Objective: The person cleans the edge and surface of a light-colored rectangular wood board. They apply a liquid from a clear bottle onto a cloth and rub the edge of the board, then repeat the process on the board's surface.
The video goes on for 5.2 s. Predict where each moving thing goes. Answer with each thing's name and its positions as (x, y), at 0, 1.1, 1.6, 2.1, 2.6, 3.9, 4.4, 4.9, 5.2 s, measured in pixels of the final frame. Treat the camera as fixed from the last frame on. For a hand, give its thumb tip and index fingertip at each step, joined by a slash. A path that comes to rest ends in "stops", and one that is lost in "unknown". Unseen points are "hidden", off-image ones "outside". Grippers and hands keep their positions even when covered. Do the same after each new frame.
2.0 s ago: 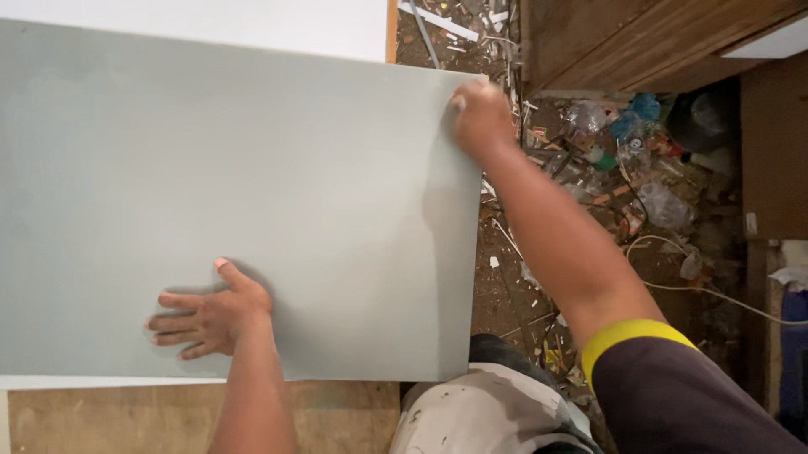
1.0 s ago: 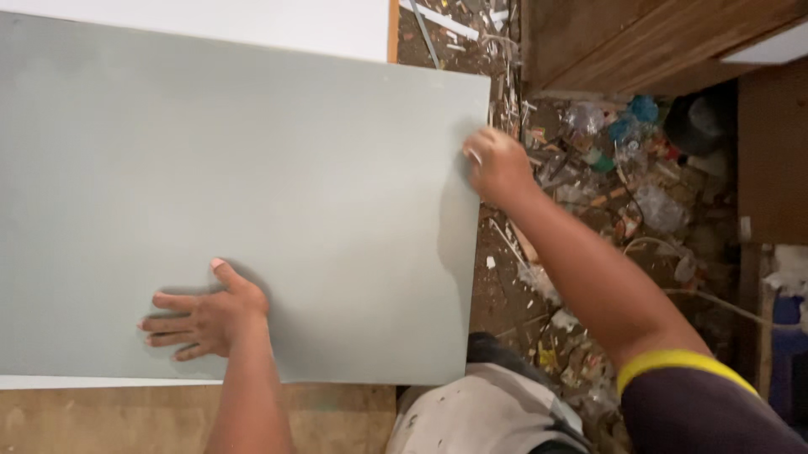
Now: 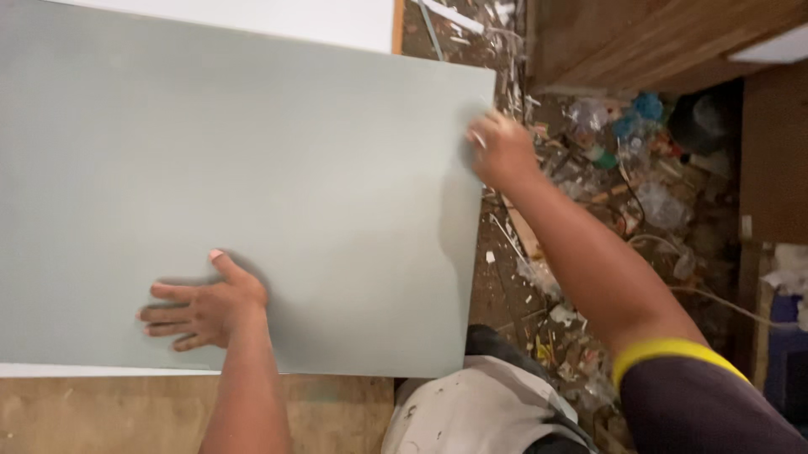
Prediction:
white cloth rag: (478, 139) (481, 159) (475, 142) (482, 125) (487, 124) (472, 102) (472, 98) (485, 91) (481, 209)
left hand: (211, 256)/(150, 296) (214, 250)/(154, 288) (210, 256)/(152, 293) (213, 257)/(150, 297) (213, 257)/(150, 297) (207, 260)/(158, 298) (209, 260)/(158, 296) (213, 261)/(155, 296) (230, 264)/(172, 284)
right hand: (477, 140)/(469, 139) (486, 159)/(478, 146) (482, 143)/(472, 142) (484, 150)/(471, 147) (492, 146)/(476, 139) (477, 103)/(468, 101) (473, 98)/(464, 102) (489, 99)/(478, 95) (475, 188)/(469, 186)

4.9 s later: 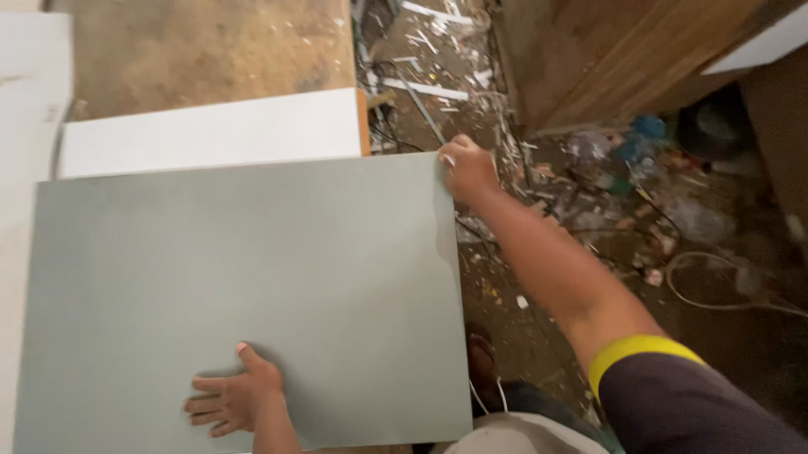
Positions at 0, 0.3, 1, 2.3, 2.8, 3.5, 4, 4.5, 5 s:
white cloth rag: (449, 160) (470, 261) (582, 406) (484, 303) (480, 290) (482, 306) (479, 286) (481, 321) (480, 296)
left hand: (239, 346)/(196, 383) (255, 346)/(209, 371) (474, 298)/(454, 257) (333, 199)/(329, 186) unknown
right hand: (455, 166)/(444, 165) (460, 243)/(456, 242) (583, 377)/(588, 373) (483, 286)/(481, 274) (469, 277)/(475, 273) (468, 271)/(487, 285) (470, 260)/(480, 269) (475, 297)/(479, 304) (475, 262)/(487, 277)

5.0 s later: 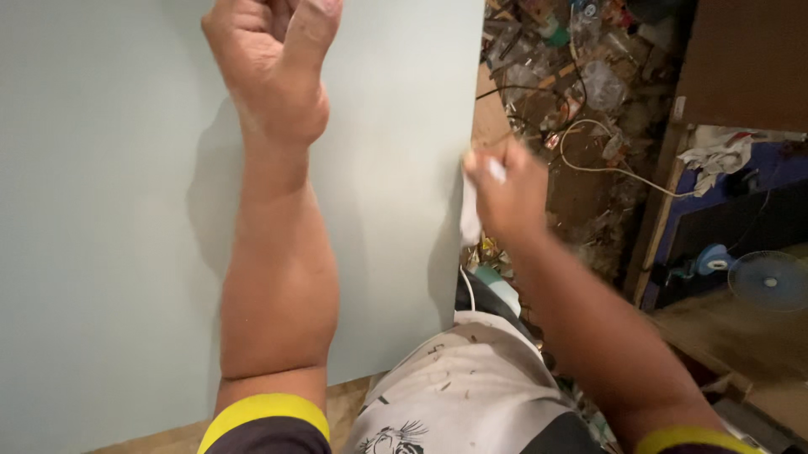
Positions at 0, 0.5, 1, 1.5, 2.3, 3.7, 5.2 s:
white cloth rag: (475, 199) (480, 134) (477, 150) (476, 183) (486, 102) (478, 67) (489, 52)
left hand: outside/(291, 35) outside/(299, 19) outside outside outside outside outside
right hand: (473, 151)/(488, 175) (484, 77)/(494, 104) (488, 94)/(494, 116) (473, 149)/(478, 160) (476, 73)/(473, 96) (475, 35)/(466, 49) (475, 39)/(474, 49)

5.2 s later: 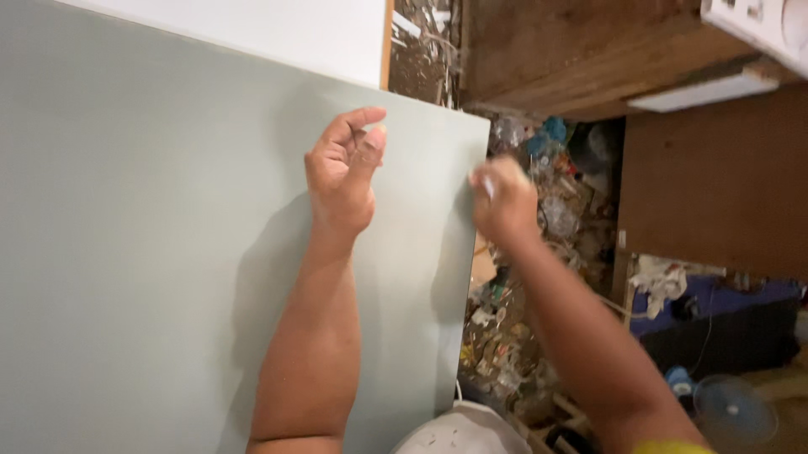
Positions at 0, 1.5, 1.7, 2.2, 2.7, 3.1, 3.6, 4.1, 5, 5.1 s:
white cloth rag: (487, 187) (486, 139) (479, 133) (486, 172) (475, 174) (488, 266) (501, 353) (501, 359) (410, 348) (409, 363)
left hand: (377, 131)/(380, 114) (379, 133)/(380, 117) (377, 133)/(379, 117) (378, 126)/(380, 111) (381, 126)/(387, 115) (364, 125)/(372, 112) (446, 361)/(435, 308) (406, 273)/(386, 224) (394, 354)/(359, 312) (388, 349)/(359, 311)
right hand: (477, 177)/(477, 183) (478, 132)/(474, 139) (483, 124)/(473, 126) (474, 166)/(471, 171) (463, 164)/(459, 172) (450, 243)/(448, 253) (490, 339)/(490, 325) (494, 348)/(494, 331) (421, 354)/(411, 348) (419, 367)/(409, 360)

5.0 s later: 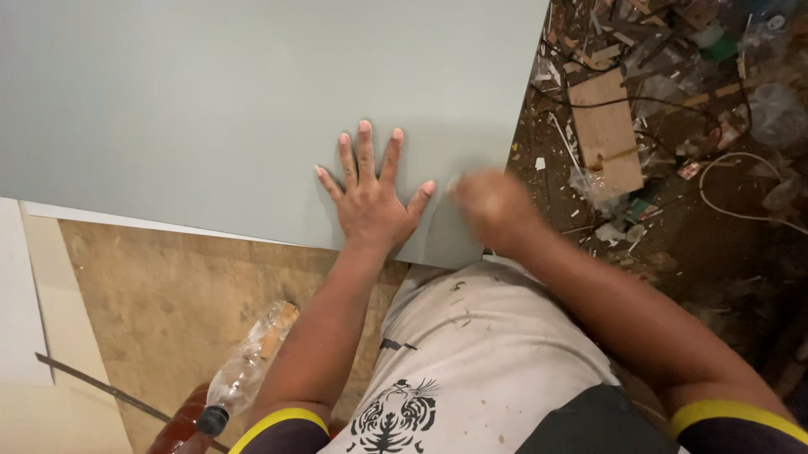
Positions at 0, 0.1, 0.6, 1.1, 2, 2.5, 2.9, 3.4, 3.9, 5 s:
white cloth rag: (453, 188) (451, 203) hidden hidden hidden (588, 211) (575, 229) (564, 209) (555, 194) (422, 54)
left hand: (431, 184)/(398, 134) (424, 177)/(397, 132) (420, 175)/(397, 130) (420, 176)/(396, 130) (400, 179)/(377, 139) (472, 248)/(469, 196) (467, 208)/(444, 149) (423, 114)/(403, 55) (366, 41)/outside outside
right hand: (463, 196)/(455, 189) (459, 208)/(453, 202) (468, 202)/(465, 200) (455, 206)/(456, 205) (445, 173)/(443, 175) (586, 182)/(591, 177) (579, 201)/(582, 197) (560, 188)/(564, 179) (548, 175)/(553, 163) (451, 35)/(440, 38)

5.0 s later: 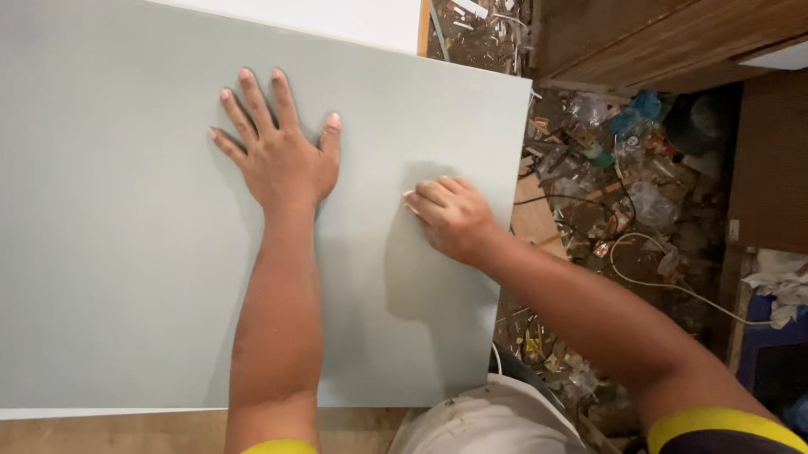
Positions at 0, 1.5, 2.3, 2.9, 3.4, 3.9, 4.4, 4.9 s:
white cloth rag: (410, 202) (415, 69) (538, 254) (515, 347) (512, 370) (501, 382) (488, 382) (496, 324)
left hand: (333, 117)/(274, 74) (295, 120)/(258, 89) (309, 123)/(254, 85) (487, 347)/(471, 287) (494, 365)/(486, 313) (498, 318)/(477, 251) (420, 226)/(375, 189) (418, 221)/(375, 187)
right hand: (436, 188)/(426, 189) (415, 67)/(407, 71) (536, 263)/(538, 258) (503, 347)/(510, 318) (503, 349)/(505, 332) (482, 374)/(486, 366) (478, 377)/(483, 373) (486, 322)/(491, 330)

